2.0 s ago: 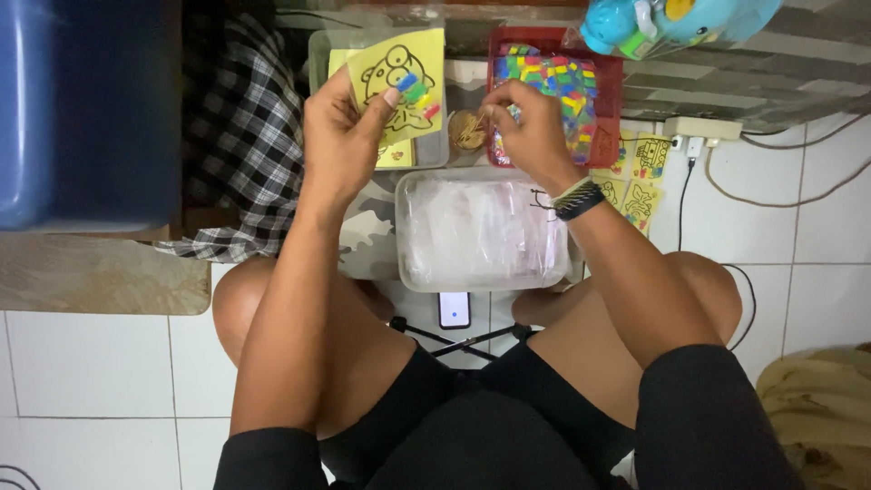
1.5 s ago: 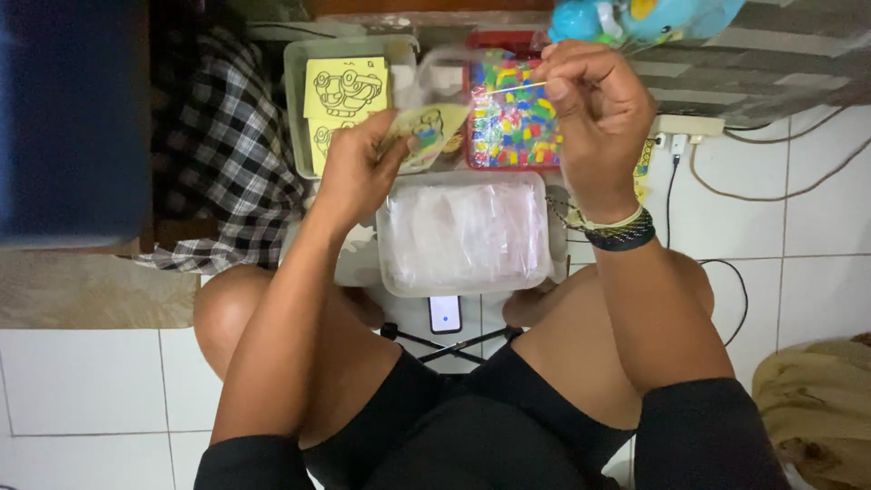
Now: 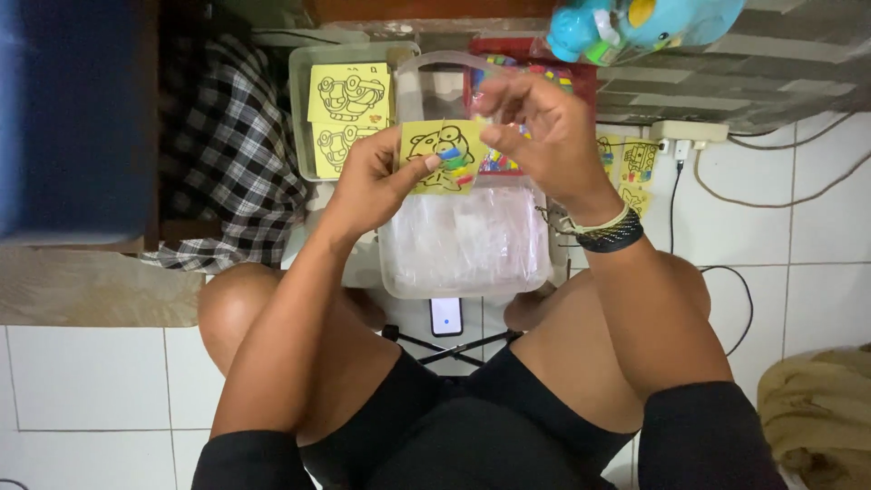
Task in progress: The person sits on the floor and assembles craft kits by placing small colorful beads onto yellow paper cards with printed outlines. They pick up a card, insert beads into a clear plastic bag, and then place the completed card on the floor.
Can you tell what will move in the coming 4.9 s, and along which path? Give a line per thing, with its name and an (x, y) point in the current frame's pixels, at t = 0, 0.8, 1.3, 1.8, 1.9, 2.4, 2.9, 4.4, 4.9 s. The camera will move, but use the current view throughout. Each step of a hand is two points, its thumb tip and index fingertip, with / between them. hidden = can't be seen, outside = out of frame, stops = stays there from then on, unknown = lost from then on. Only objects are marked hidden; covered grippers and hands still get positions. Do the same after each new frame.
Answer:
yellow fish card kit in clear bag: (441, 154) (434, 164) (446, 170) (431, 156) (432, 158) (430, 154) (436, 155) hidden (682, 248)
left hand: (432, 164)/(438, 156) (411, 127)/(432, 133) (434, 162)/(441, 129) (417, 136)/(426, 114) (416, 138)/(427, 118) (415, 132)/(417, 120) (417, 137)/(415, 135) (431, 207)/(440, 184) (447, 243)/(459, 211)
right hand: (486, 137)/(486, 97) (476, 125)/(477, 141) (482, 109)/(477, 135) (469, 140)/(468, 93) (470, 137)/(461, 105) (475, 140)/(471, 122) (479, 143)/(484, 140) (814, 163)/(816, 163) (686, 249)/(690, 244)

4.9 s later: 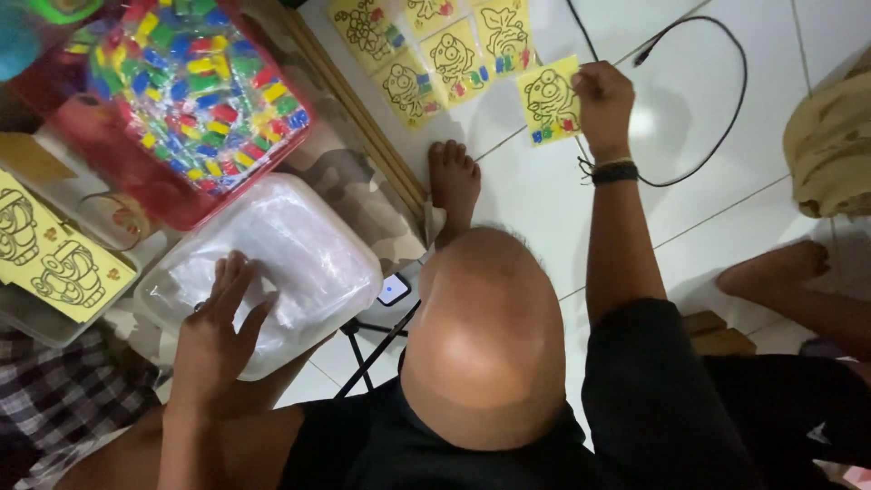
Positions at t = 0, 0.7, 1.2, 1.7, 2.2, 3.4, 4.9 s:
yellow fish card kit in clear bag: (551, 101) (534, 76) (516, 89) (420, 220) stops
clear plastic bag: hidden hidden hidden (210, 295) outside (39, 305) outside
left hand: (269, 306)/(254, 266) (270, 303)/(257, 259) (269, 282)/(247, 262) (208, 294)/(204, 295) outside (84, 335)/(63, 311) outside
right hand: (575, 80)/(575, 72) (515, 116)/(528, 79) (497, 128)/(512, 91) (462, 21)/(458, 13) (36, 316)/(70, 274) (26, 327)/outside (40, 218)/(53, 209)

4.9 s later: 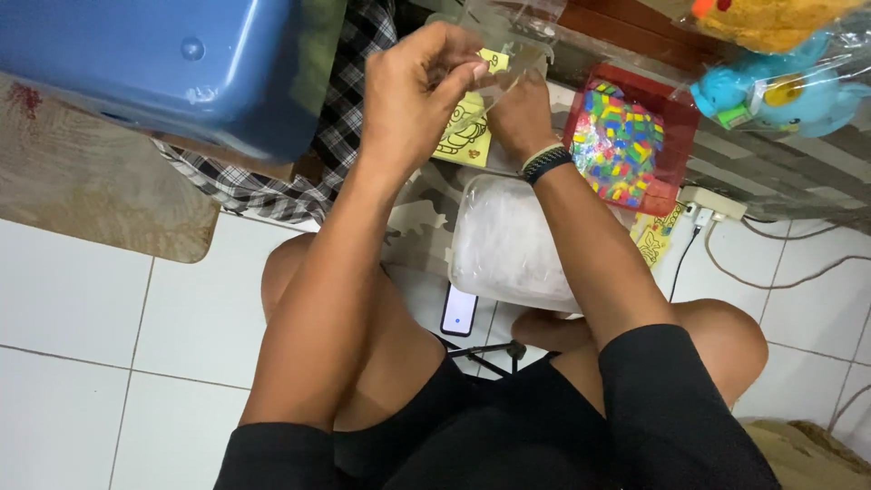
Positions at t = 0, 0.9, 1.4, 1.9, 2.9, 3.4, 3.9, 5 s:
yellow car outline card: (479, 75) (475, 80) (560, 160) (703, 147) (594, 178) (595, 177) (568, 204) (548, 157)
clear plastic bag: (510, 48) (517, 53) (504, 45) (564, 165) (576, 166) (580, 170) (563, 188) (544, 137)
left hand: (478, 69)/(477, 47) (477, 72)/(477, 57) (484, 80)/(484, 62) (536, 172)/(544, 162) (543, 190)/(543, 186) (544, 188)/(546, 185) (556, 186)/(562, 172) (524, 153)/(525, 139)
right hand: (487, 92)/(485, 94) (482, 133)/(475, 97) (588, 160)/(586, 150) (701, 149)/(722, 149) (627, 177)/(626, 135) (611, 169)/(619, 151) (579, 194)/(588, 174) (586, 173)/(586, 167)

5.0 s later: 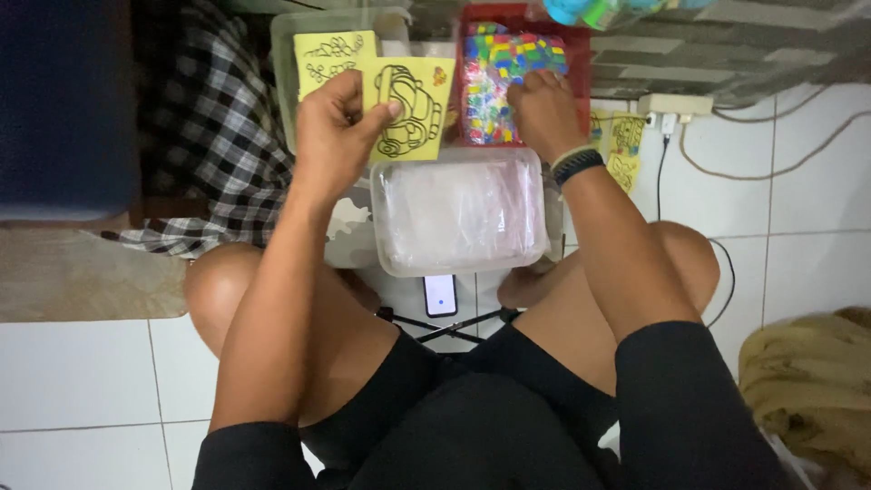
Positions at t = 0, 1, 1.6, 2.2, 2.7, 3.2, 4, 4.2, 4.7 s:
yellow car outline card: (406, 109) (447, 158) (458, 179) (442, 166) (377, 99) (365, 117) (379, 114) (396, 126) (444, 161)
clear plastic bag: (408, 88) (455, 134) (462, 156) (446, 138) (370, 83) (352, 93) (368, 91) (387, 102) (449, 142)
small packet of colorful beads: hidden (488, 97) (467, 137) (449, 156) (395, 111) (383, 137) (395, 134) (410, 142) (447, 173)
wooden toothpick: hidden hidden hidden hidden hidden hidden (452, 91) (475, 74) (475, 99)
left hand: (392, 111)/(389, 95) (433, 160)/(432, 152) (448, 180)/(446, 170) (444, 166)/(437, 159) (357, 118)/(359, 102) (348, 133)/(345, 109) (360, 128)/(358, 108) (374, 137)/(374, 117) (417, 173)/(417, 155)
right hand: (519, 110)/(518, 103) (494, 99)/(505, 73) (474, 106)/(469, 95) (487, 110)/(498, 69) (490, 91)/(482, 77) (446, 123)/(436, 117) (463, 91)/(462, 89) (491, 77)/(503, 71) (489, 104)/(497, 86)

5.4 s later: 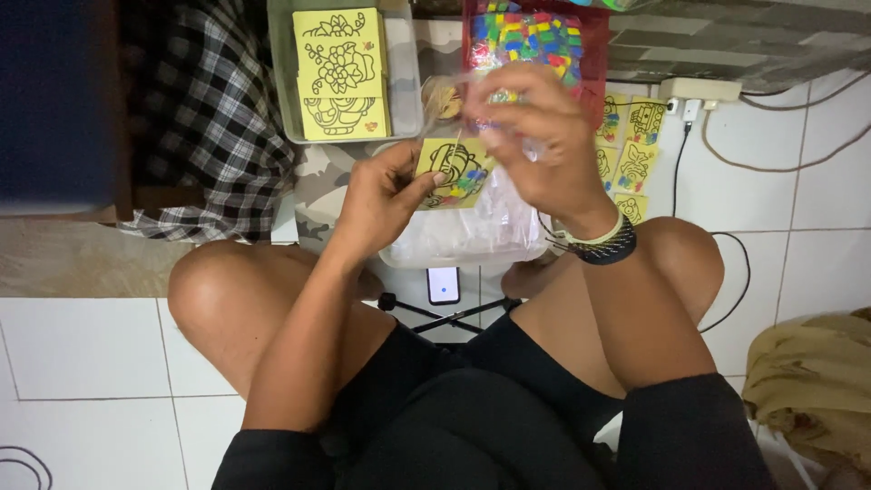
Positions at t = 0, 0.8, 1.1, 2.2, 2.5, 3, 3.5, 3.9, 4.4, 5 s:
yellow car outline card: (453, 171) (446, 165) (446, 167) (443, 167) (442, 168) (468, 173) (464, 178) (450, 162) (462, 155) (778, 208)
clear plastic bag: (456, 150) (445, 143) (445, 143) (442, 146) (441, 163) (468, 173) (464, 178) (450, 162) (462, 155) (778, 208)
small packet of colorful beads: (464, 184) (455, 173) (456, 172) (449, 177) (449, 174) (482, 184) (476, 195) (456, 184) (483, 174) (802, 222)
wooden toothpick: (459, 142) (452, 175) (451, 175) (448, 175) (451, 173) (479, 180) (474, 186) (458, 174) (482, 163) hidden
left hand: (435, 181)/(441, 154) (429, 151)/(437, 142) (422, 142)/(440, 141) (419, 154)/(427, 131) (423, 158)/(425, 136) (431, 163)/(432, 147) (433, 167)/(429, 144) (415, 142)/(411, 138) (406, 137)/(412, 139) (458, 201)/(459, 181)
right hand: (487, 138)/(477, 111) (476, 140)/(470, 143) (476, 136)/(470, 156) (470, 154)/(471, 125) (477, 155)/(476, 143) (491, 140)/(494, 137) (492, 128)/(498, 131) (468, 148)/(476, 142) (498, 140)/(504, 136) (854, 208)/outside

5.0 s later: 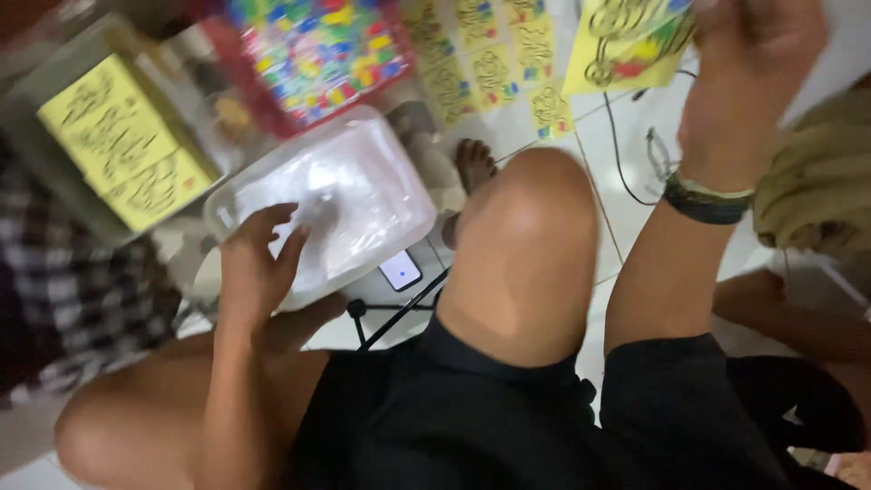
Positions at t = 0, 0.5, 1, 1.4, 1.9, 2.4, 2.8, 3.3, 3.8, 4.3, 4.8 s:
yellow fish card kit in clear bag: (550, 112) (550, 112) (550, 112) (550, 112) (556, 102) (555, 99) (507, 103) stops
yellow car outline card: (633, 34) (564, 113) (509, 112) (506, 111) (497, 118) stops
clear plastic bag: (633, 34) (564, 113) (509, 112) (506, 111) (497, 118) stops
small packet of colorful beads: (653, 46) (570, 127) hidden hidden hidden hidden hidden hidden hidden hidden hidden
clear plastic bag: hidden hidden hidden hidden hidden hidden hidden (261, 222) (241, 188) (237, 177) (246, 204)
left hand: (301, 231)/(291, 210) (330, 240)/(321, 209) (334, 233)/(321, 205) (330, 239)/(320, 204) (330, 237)/(319, 203) (327, 233)/(313, 195) (310, 207)/(307, 208) (246, 223)/(245, 224) (217, 253)/(192, 254) (241, 219)/(211, 186) (214, 222)/(211, 203)
right hand: outside (584, 107)/(587, 101) (495, 134)/(502, 115) (491, 103)/(495, 86) (520, 88)/(526, 64) (527, 116)/(543, 89) (528, 101)/(539, 81) (465, 164)/(455, 161) (216, 176)/(220, 179) (253, 211)/(253, 207) (233, 186)/(214, 151)

